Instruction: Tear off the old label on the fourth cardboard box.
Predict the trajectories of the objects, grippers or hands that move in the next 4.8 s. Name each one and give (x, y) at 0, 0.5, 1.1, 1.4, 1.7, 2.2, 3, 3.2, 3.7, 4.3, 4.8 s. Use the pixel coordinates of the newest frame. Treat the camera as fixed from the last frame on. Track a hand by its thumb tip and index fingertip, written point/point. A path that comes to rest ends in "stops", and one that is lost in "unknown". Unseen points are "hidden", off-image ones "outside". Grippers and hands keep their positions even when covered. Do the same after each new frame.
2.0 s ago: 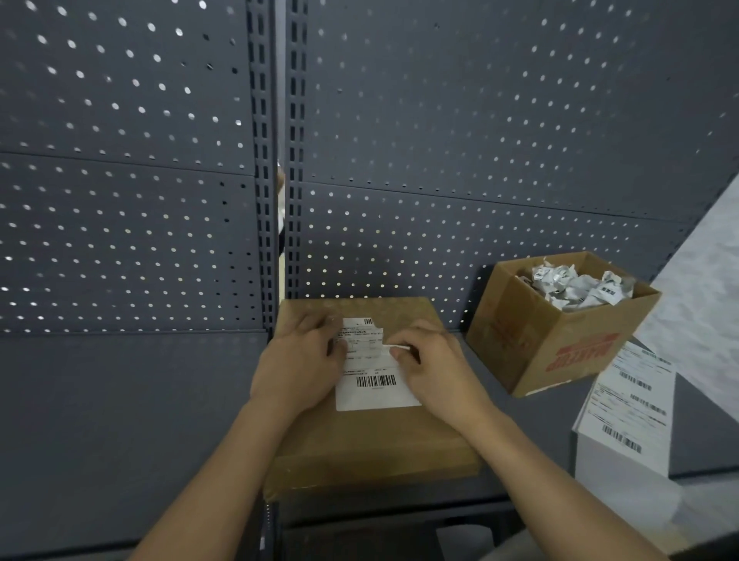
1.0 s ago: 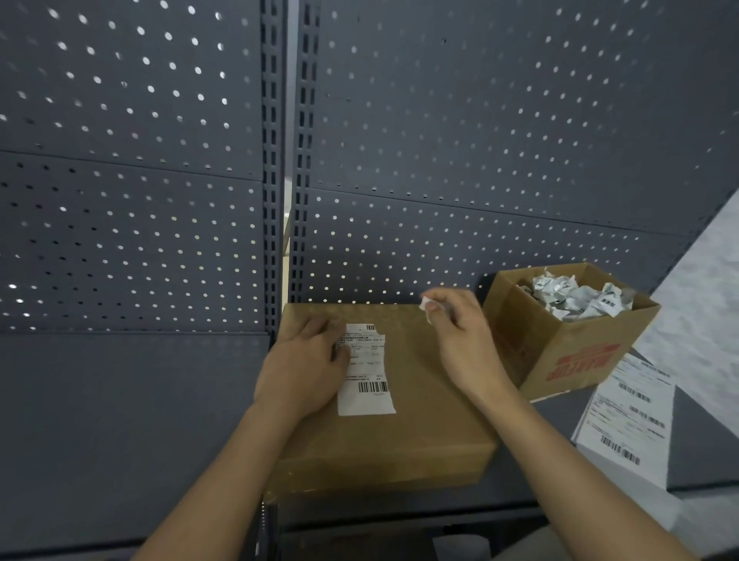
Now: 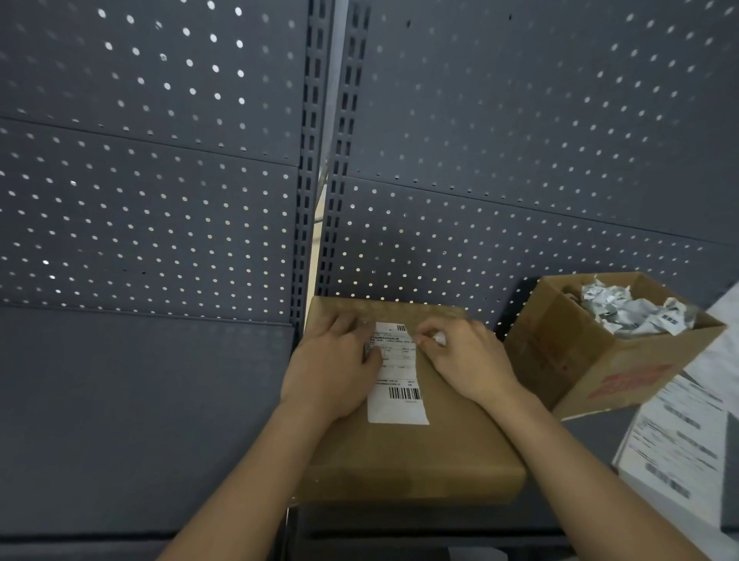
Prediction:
left hand: (377, 340)/(373, 311) (378, 340)/(374, 313) (362, 336)/(366, 334) (353, 339)/(362, 319) (356, 339)/(361, 314) (358, 339)/(361, 315) (358, 337)/(360, 311) (359, 338)/(360, 312) (361, 336)/(360, 312) (361, 336)/(360, 316) (360, 337)/(360, 319)
right hand: (418, 334)/(412, 328) (420, 331)/(420, 342) (414, 334)/(410, 338) (420, 329)/(416, 337) (425, 324)/(421, 337) (400, 362)/(396, 314) (431, 341)/(446, 349) (442, 337)/(420, 339) (411, 314)/(406, 327) (431, 309)/(419, 316) (411, 326)/(410, 334)

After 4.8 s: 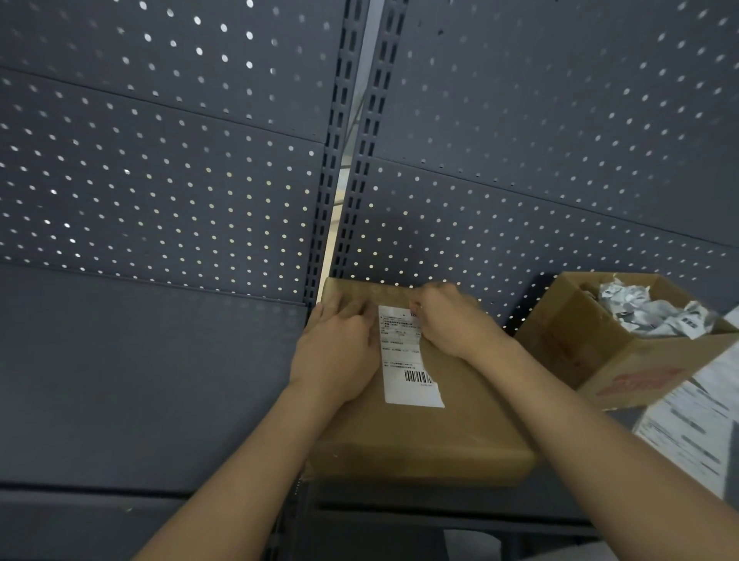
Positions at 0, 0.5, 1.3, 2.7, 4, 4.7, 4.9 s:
right hand: (425, 312)/(424, 320) (427, 310)/(427, 320) (428, 309)/(427, 316) (439, 300)/(429, 310) (422, 302)/(418, 316) stops

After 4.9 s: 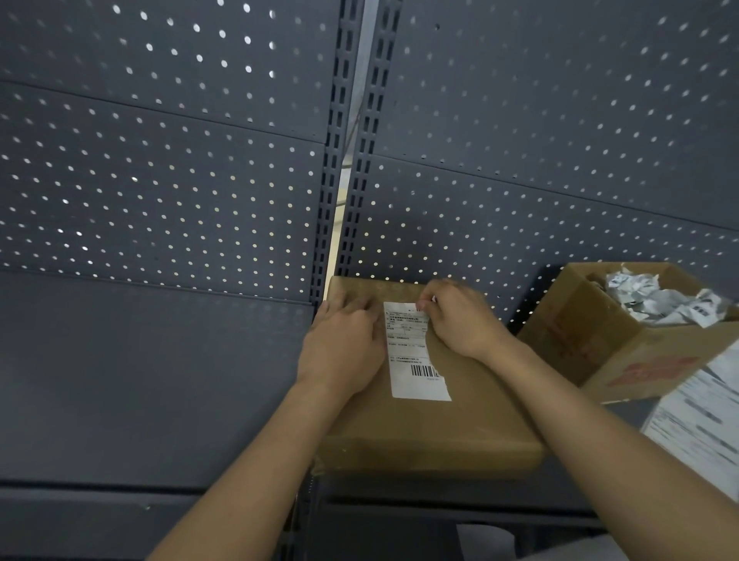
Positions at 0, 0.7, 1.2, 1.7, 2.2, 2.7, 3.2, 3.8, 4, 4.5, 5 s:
white torn shipping label: (410, 352) (410, 352) (410, 352) (412, 349) (414, 347) (421, 358) (423, 358) (416, 368) (413, 372) (426, 371) (495, 324)
right hand: (423, 300)/(422, 308) (415, 303)/(419, 299) (420, 299)/(419, 308) (425, 297)/(424, 309) (432, 286)/(435, 305) (414, 318)/(441, 322) (414, 326)/(446, 258) (405, 322)/(400, 339) (394, 347)/(398, 356) (405, 357)/(429, 363) (471, 310)/(483, 316)

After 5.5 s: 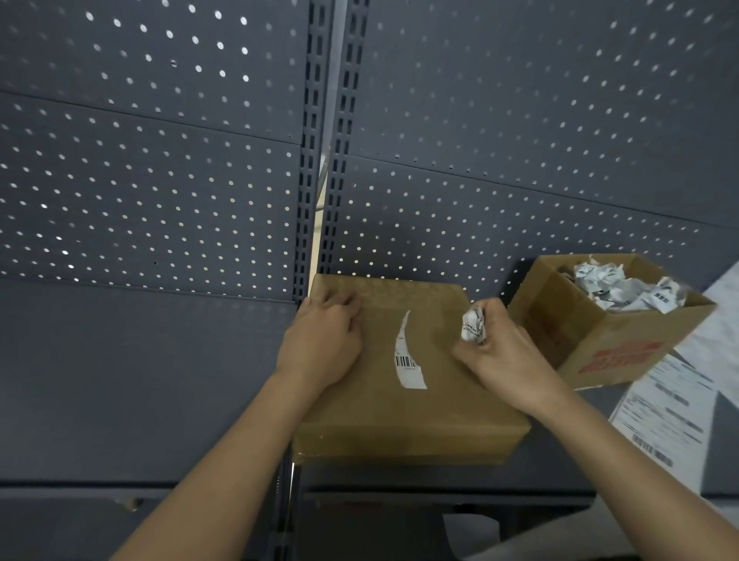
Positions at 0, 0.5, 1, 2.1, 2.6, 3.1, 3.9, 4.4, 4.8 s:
white torn shipping label: (473, 325) (445, 372) (426, 372) (454, 347) (456, 338) (452, 306) (422, 312) (434, 301) (419, 310)
right hand: (453, 335)/(465, 325) (415, 371)/(410, 380) (407, 364)/(406, 370) (436, 342)/(419, 326) (438, 341)/(418, 331) (431, 308)/(423, 299) (416, 304)/(414, 315) (428, 302)/(419, 305) (412, 306)/(411, 311)

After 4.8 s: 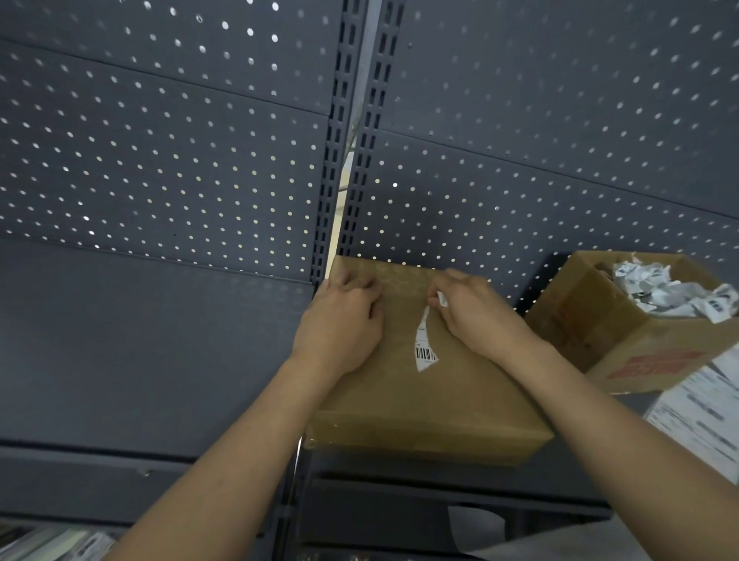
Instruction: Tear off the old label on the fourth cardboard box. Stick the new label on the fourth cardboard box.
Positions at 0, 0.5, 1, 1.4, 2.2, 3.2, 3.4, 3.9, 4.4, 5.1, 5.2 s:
white torn shipping label: (442, 300) (464, 296) (449, 311) (475, 310) (452, 334) (471, 330) (479, 329) (521, 337) (694, 375) outside outside
left hand: (377, 300)/(381, 283) (375, 299)/(382, 283) (375, 300)/(379, 290) (375, 301)/(377, 292) (374, 299)/(377, 293) (374, 298)/(378, 292) (376, 298)/(379, 289) (377, 298)/(381, 285) (419, 297)/(404, 315) (660, 406)/(631, 408) (682, 434)/(643, 432)
right hand: (434, 296)/(433, 301) (438, 291)/(437, 290) (429, 306)/(429, 312) (448, 304)/(447, 312) (441, 317)/(440, 333) (456, 314)/(441, 313) (460, 310)/(447, 315) (490, 314)/(499, 334) (622, 358)/(631, 373) outside outside

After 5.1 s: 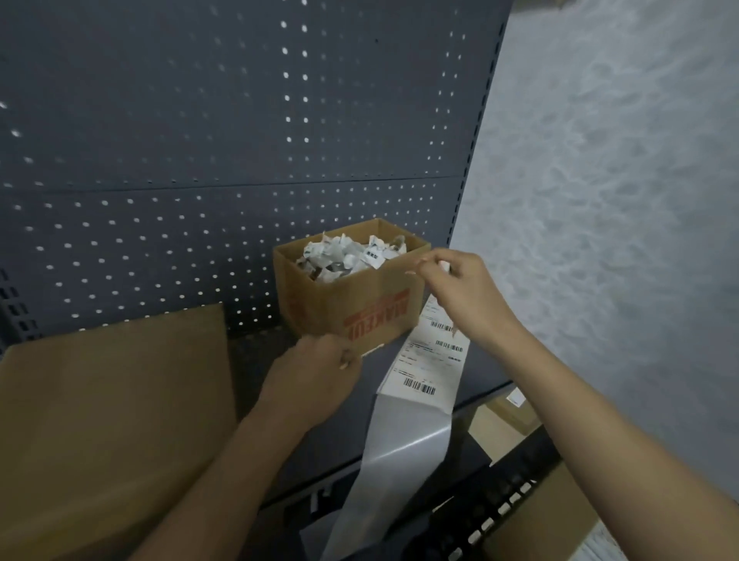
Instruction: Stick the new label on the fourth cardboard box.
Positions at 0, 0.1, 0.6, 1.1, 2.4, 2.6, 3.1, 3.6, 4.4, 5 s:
white torn shipping label: (443, 268) (436, 262) (405, 238) (387, 205) (378, 250) (377, 252) (386, 249) stops
long strip of shipping labels on backing paper: (413, 403) (413, 403) (415, 402) (422, 388) (414, 382) (412, 382) (420, 388) (421, 400) (412, 400) (422, 392)
left hand: (356, 355)/(345, 366) (383, 368)/(364, 380) (414, 409)/(382, 385) (402, 384)/(391, 357) (389, 359)/(387, 359) (383, 361)/(386, 357) (397, 362)/(399, 359) (409, 339)/(416, 338) (395, 350)/(409, 343) (394, 363)/(407, 336)
right hand: (416, 256)/(401, 272) (428, 243)/(407, 263) (404, 221)/(403, 233) (395, 185)/(400, 217) (372, 245)/(370, 244) (375, 240)/(362, 248) (380, 240)/(381, 242) (406, 324)/(405, 328) (407, 330)/(400, 334) (432, 309)/(429, 320)

